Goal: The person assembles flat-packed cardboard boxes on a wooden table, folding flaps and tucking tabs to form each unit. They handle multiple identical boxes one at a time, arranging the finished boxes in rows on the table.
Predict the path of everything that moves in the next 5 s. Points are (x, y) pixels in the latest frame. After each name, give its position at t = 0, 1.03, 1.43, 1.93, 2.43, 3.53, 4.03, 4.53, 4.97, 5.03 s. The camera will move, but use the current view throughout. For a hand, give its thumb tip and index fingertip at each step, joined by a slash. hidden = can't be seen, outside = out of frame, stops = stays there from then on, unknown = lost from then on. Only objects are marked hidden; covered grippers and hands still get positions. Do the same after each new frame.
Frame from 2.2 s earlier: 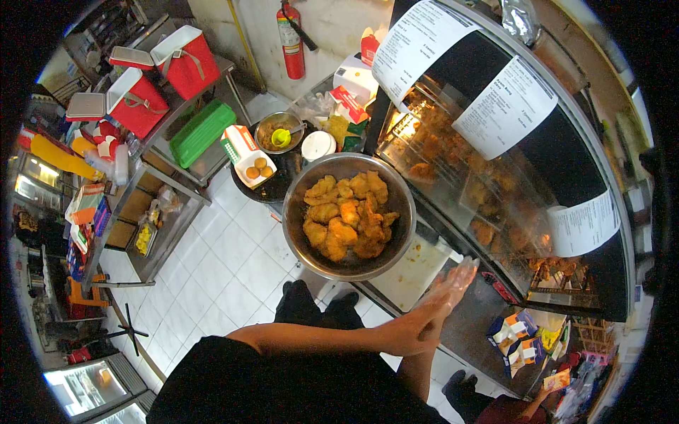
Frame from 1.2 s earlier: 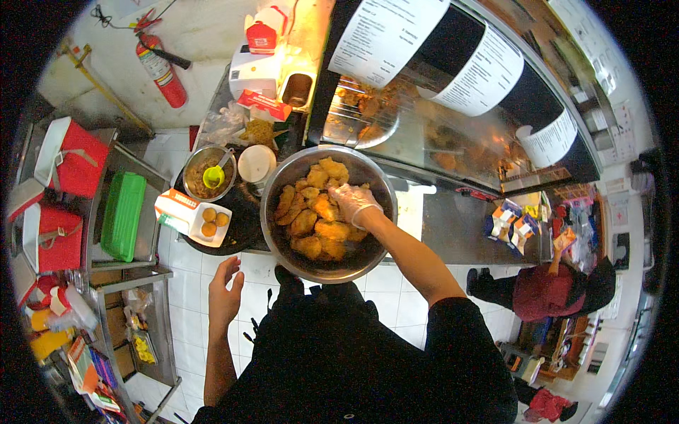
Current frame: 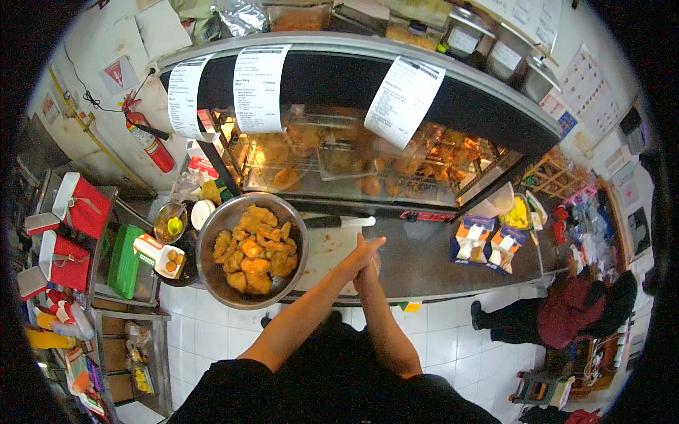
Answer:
white paper order receipt: (403, 100) (499, 243) (483, 245) (483, 247) (483, 247) hidden hidden hidden hidden hidden
left hand: (382, 240)/(361, 227) (354, 265)/(364, 238) (362, 280)/(358, 253) (261, 356)/(256, 348) (216, 396)/(216, 395) (165, 398)/(168, 398) outside (259, 391)/(257, 388) (347, 411)/(349, 406) (363, 414)/(366, 409)
right hand: (371, 242)/(363, 240) (493, 242)/(495, 243) (478, 257)/(482, 260) (473, 261)/(473, 271) (376, 333)/(375, 335) (152, 321)/(154, 318) (159, 367)/(160, 362) outside outside outside

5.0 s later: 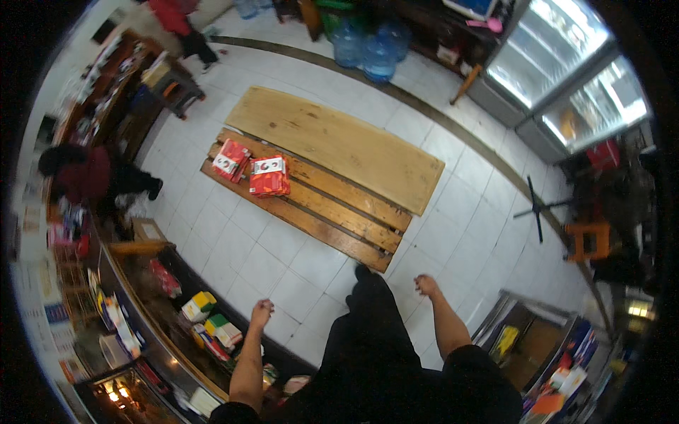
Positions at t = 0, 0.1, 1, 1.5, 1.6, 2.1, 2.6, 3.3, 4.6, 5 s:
large stack of flat red boxes: (269, 176) (269, 176) (264, 185) (263, 188) (262, 188) (262, 189) (265, 179) (275, 184) (300, 198) (284, 192)
left hand: (268, 303)/(269, 300) (257, 288)/(257, 285) (247, 208)/(257, 212) (246, 209)/(254, 214) (246, 208)/(253, 213) (247, 210)/(253, 215) (257, 196)/(252, 197) (271, 192)/(274, 195) (235, 208)/(236, 208) (225, 247)/(224, 246)
right hand: (413, 278)/(416, 278) (410, 272)/(414, 271) (412, 259)/(417, 264) (441, 209)/(442, 216) (441, 214)/(441, 221) (437, 224)/(436, 232) (273, 190)/(295, 188) (285, 199)/(300, 195) (309, 210)/(322, 203) (292, 201)/(310, 196)

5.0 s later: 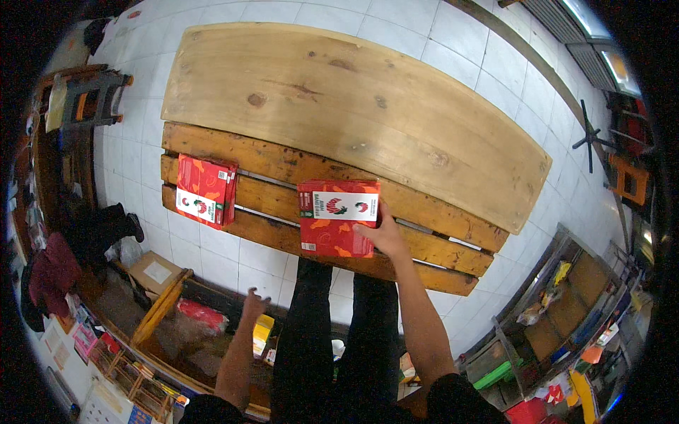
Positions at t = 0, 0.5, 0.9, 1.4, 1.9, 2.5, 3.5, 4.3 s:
large stack of flat red boxes: (338, 218) (340, 216) (325, 215) (325, 215) (325, 215) (325, 215) (366, 222) (325, 209)
red and green cardboard box: hidden hidden (348, 236) (383, 352) (355, 362) (448, 295) (492, 137) (504, 107)
left hand: (266, 294)/(263, 288) (319, 236)/(301, 217) (314, 315)/(301, 279) outside outside (414, 398)/(479, 385) (403, 201)/(381, 170) (329, 229)/(287, 211)
right hand: (355, 226)/(374, 198) (359, 235)/(378, 219) (354, 312)/(373, 287) outside outside (474, 419)/(497, 398) (525, 185)/(532, 175) (532, 150)/(540, 136)

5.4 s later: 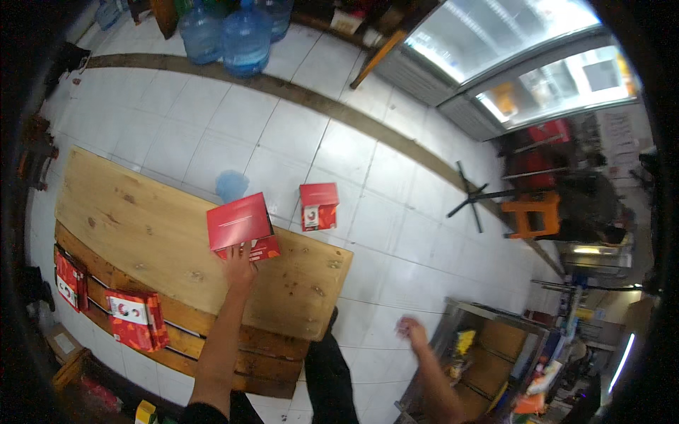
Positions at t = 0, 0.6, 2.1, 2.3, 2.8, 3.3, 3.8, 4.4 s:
red and green cardboard box: (318, 207) (320, 203) (297, 282) stops
red and green cardboard box: (242, 226) (203, 255) hidden hidden outside outside (291, 335) (315, 311)
left hand: (247, 261)/(244, 237) (207, 284)/(192, 265) outside outside outside (276, 393)/(268, 380) (238, 313)/(219, 301) (271, 247)/(270, 249)
right hand: (405, 321)/(400, 320) (326, 196)/(340, 198) outside outside outside (326, 404)/(324, 392) (293, 336)/(298, 332) (317, 309)/(322, 306)

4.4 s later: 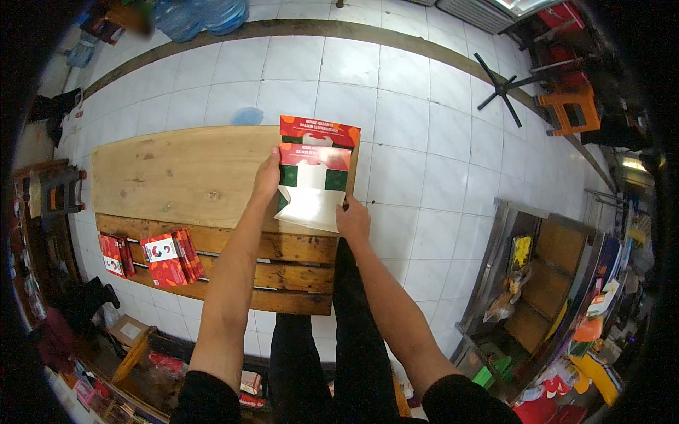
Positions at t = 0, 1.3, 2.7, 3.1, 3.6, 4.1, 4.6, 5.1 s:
red and green cardboard box: (313, 188) (312, 163) (323, 159) stops
red and green cardboard box: hidden hidden (137, 285) (198, 394) outside (286, 313) (322, 218) (319, 218)
left hand: (275, 147)/(281, 155) (271, 134)/(279, 140) (159, 308)/(158, 303) (190, 355)/(197, 325) (245, 373)/(230, 330) (276, 326)/(271, 305) (321, 249)/(309, 243) (312, 248)/(310, 249)
right hand: (339, 205)/(345, 202) (332, 186)/(342, 185) (323, 314)/(327, 301) (216, 362)/(211, 347) outside (390, 321)/(380, 310) (341, 249)/(350, 241) (349, 242)/(361, 235)

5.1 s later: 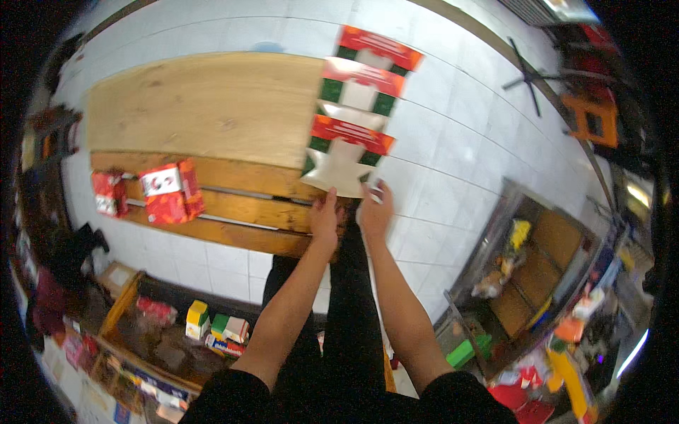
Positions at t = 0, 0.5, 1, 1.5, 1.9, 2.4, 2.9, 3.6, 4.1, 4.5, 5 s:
red and green cardboard box: hidden (166, 190) (178, 223) (284, 264) (322, 269) (321, 218) stops
red and green cardboard box: hidden hidden hidden hidden hidden hidden (169, 192) (267, 299) (310, 300) (309, 273) (312, 249)
left hand: (329, 189)/(325, 191) (191, 206)/(152, 197) (173, 253)/(173, 247) (246, 266)/(266, 253) (266, 272)/(265, 252) (311, 235)/(306, 230) (192, 198)/(158, 191) (248, 303)/(237, 276) (291, 302)/(277, 275) (297, 296)/(297, 288) (296, 262)/(293, 270)
right hand: (368, 188)/(379, 183) (325, 263)/(326, 254) (260, 262)/(262, 247) (314, 258)/(304, 261) (371, 267)/(367, 269) (341, 211)/(347, 199) (386, 275)/(393, 251) (285, 308)/(286, 295) (330, 306)/(329, 307) (339, 262)/(338, 260) (336, 251)/(338, 230)

